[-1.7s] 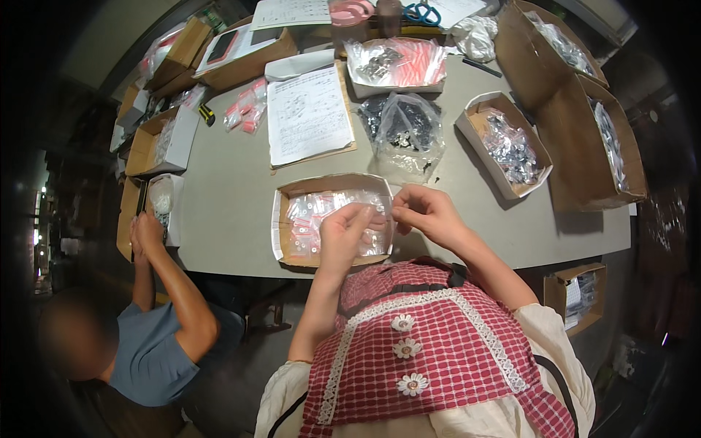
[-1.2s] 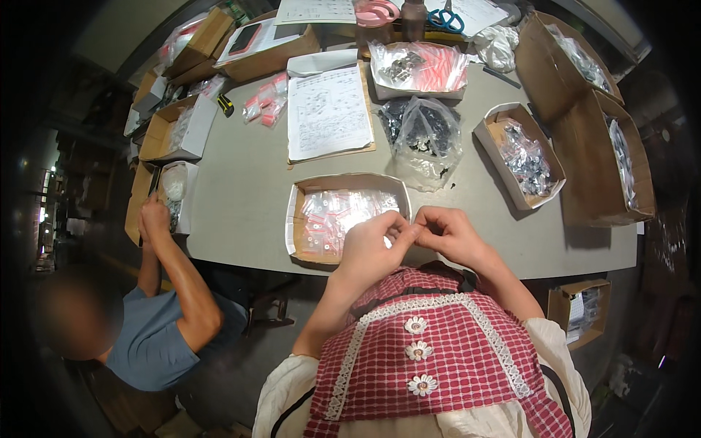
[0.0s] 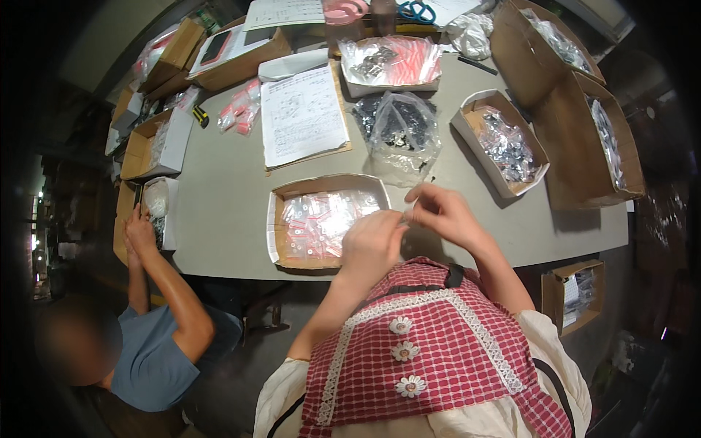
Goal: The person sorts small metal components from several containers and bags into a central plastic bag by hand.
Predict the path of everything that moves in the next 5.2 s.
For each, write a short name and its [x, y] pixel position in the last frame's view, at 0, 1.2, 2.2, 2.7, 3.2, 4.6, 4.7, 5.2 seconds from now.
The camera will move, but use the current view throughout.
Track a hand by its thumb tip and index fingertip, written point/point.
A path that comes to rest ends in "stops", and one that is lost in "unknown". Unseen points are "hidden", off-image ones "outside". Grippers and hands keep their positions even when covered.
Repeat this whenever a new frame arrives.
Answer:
small clear zip bag: [402, 222] [393, 229] [401, 228] [402, 224] [391, 224] [381, 226] [384, 225] [407, 246]
left hand: [401, 230]/[399, 214] [405, 230]/[401, 213] [412, 235]/[407, 217] [411, 231]/[406, 212] [400, 226]/[395, 210] [396, 225]/[392, 206] [398, 222]/[397, 207] [402, 226]/[402, 234]
right hand: [414, 211]/[415, 198] [438, 214]/[437, 207] [435, 221]/[435, 215] [431, 175]/[427, 167] [427, 176]/[430, 174] [434, 203]/[431, 202] [432, 211]/[432, 209] [412, 229]/[411, 234]

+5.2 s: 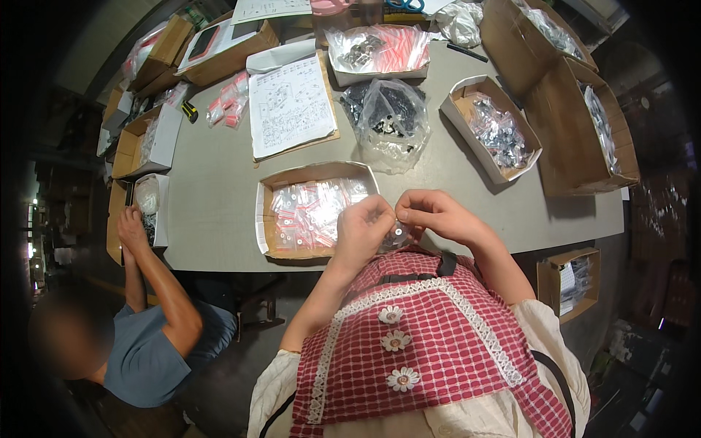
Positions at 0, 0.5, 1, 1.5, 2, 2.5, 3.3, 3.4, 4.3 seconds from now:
small clear zip bag: hidden hidden hidden [362, 212] [373, 212] [382, 207] [387, 201] [390, 202] [383, 205]
left hand: [391, 212]/[392, 220] [386, 204]/[386, 209] [348, 204]/[343, 204] [358, 205]/[361, 209] [376, 204]/[371, 191] [372, 200]/[361, 190] [388, 207]/[381, 190] [392, 213]/[389, 190] [392, 211]/[385, 195]
right hand: [401, 215]/[401, 220] [417, 198]/[421, 210] [429, 187]/[424, 182] [373, 209]/[370, 182] [382, 209]/[379, 200] [389, 211]/[398, 216] [400, 198]/[404, 192] [397, 199]/[399, 192] [416, 181]/[410, 171]

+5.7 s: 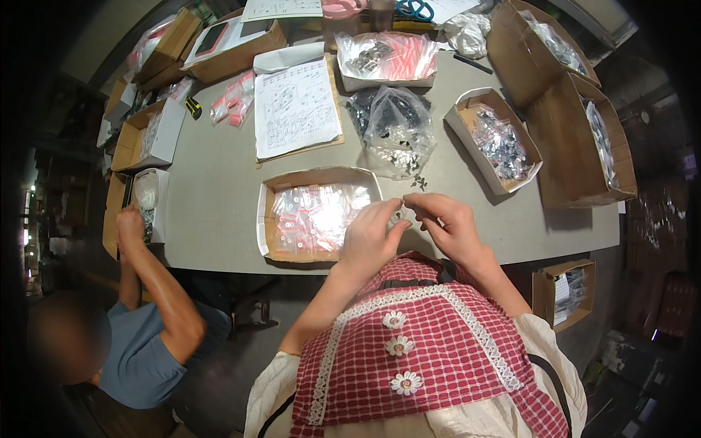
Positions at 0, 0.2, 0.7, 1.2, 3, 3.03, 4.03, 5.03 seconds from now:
pinch of small black parts: [414, 212] [413, 216] [401, 215] [395, 223] hidden hidden hidden hidden
left hand: [404, 224]/[397, 203] [404, 225]/[398, 203] [401, 224]/[399, 203] [397, 225]/[400, 201] [358, 207]/[351, 208] [356, 206]/[350, 207] [382, 213]/[378, 208] [391, 225]/[383, 221]
right hand: [421, 215]/[408, 197] [420, 216]/[408, 200] [423, 220]/[403, 199] [412, 221]/[408, 210] [429, 196]/[424, 190] [426, 197]/[420, 190] [390, 211]/[391, 204] [399, 218]/[404, 221]

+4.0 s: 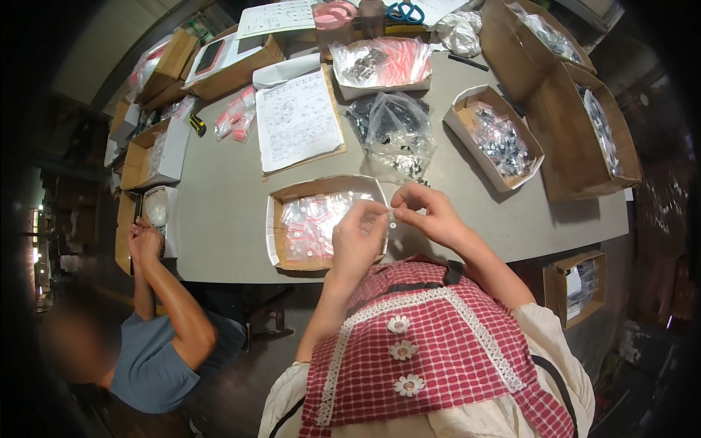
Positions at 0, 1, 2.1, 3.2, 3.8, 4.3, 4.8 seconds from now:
small clear zip bag: [391, 220] [397, 227] [397, 224] [393, 222] [398, 222] [401, 221] [407, 225]
pinch of small black parts: [422, 182] [422, 182] hidden [425, 187] [432, 201] [416, 213] [415, 225]
left hand: [386, 218]/[382, 214] [396, 229]/[388, 225] [405, 227]/[402, 213] [406, 227]/[402, 205] [409, 227]/[406, 204] [414, 230]/[408, 203] [401, 221]/[413, 211]
right hand: [394, 216]/[395, 209] [403, 222]/[409, 224] [417, 223]/[414, 216] [428, 193]/[430, 183] [435, 199]/[429, 193] [423, 214]/[415, 201] [427, 225]/[422, 215]

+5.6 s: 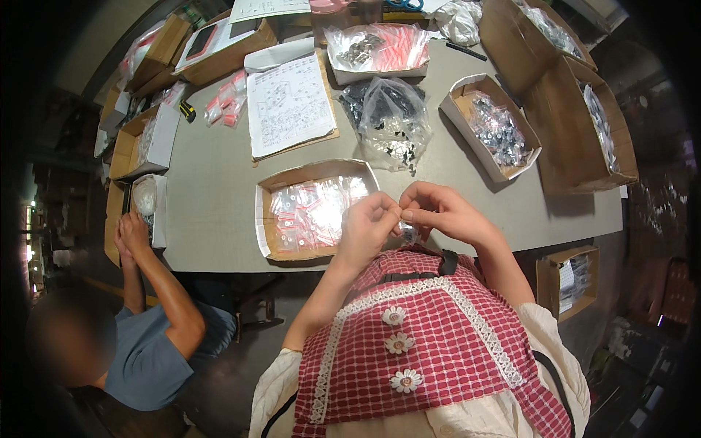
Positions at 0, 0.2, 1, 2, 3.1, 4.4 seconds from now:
small clear zip bag: hidden hidden hidden [383, 198] [384, 213] [387, 208]
left hand: [398, 209]/[399, 215] [398, 211]/[397, 217] [352, 204]/[347, 203] [354, 193]/[342, 181] [385, 217]/[380, 216] [397, 212]/[390, 192]
right hand: [407, 214]/[406, 213] [404, 214]/[405, 221] [422, 187]/[417, 181] [389, 189]/[387, 187] [391, 209]/[401, 212] [439, 178]/[429, 169]

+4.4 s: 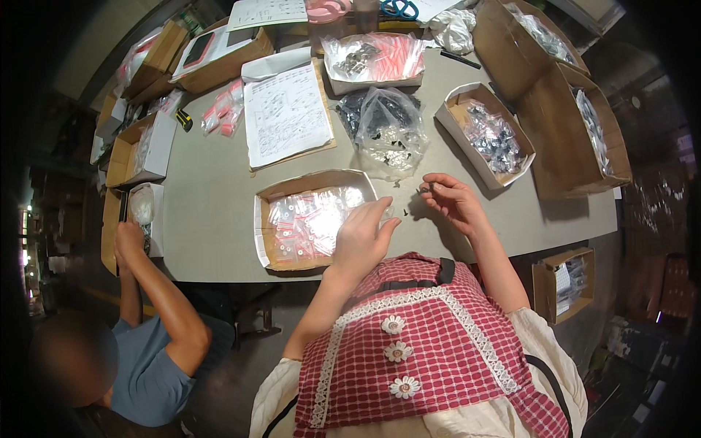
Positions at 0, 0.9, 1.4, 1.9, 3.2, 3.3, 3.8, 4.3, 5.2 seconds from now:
small clear zip bag: [386, 217] [395, 217] [391, 215] [394, 218] [401, 234] [400, 236] [407, 209] hidden hidden
pinch of small black parts: [426, 188] [398, 215] [392, 213] [394, 216] [400, 237] [399, 239] hidden hidden hidden
left hand: [395, 221]/[388, 201] [396, 224]/[394, 201] [400, 223]/[393, 197] [396, 224]/[395, 197] [399, 213]/[398, 220] [397, 215]/[396, 221] [383, 200]/[381, 204] [348, 212]/[341, 215] [357, 209]/[355, 207]
right hand: [435, 186]/[425, 178] [410, 215]/[396, 197] [438, 191]/[435, 177] [410, 219]/[408, 207] [408, 212]/[408, 213] [406, 216]/[406, 220] [433, 192]/[433, 200] [423, 190]/[418, 182] [372, 221]/[379, 219]

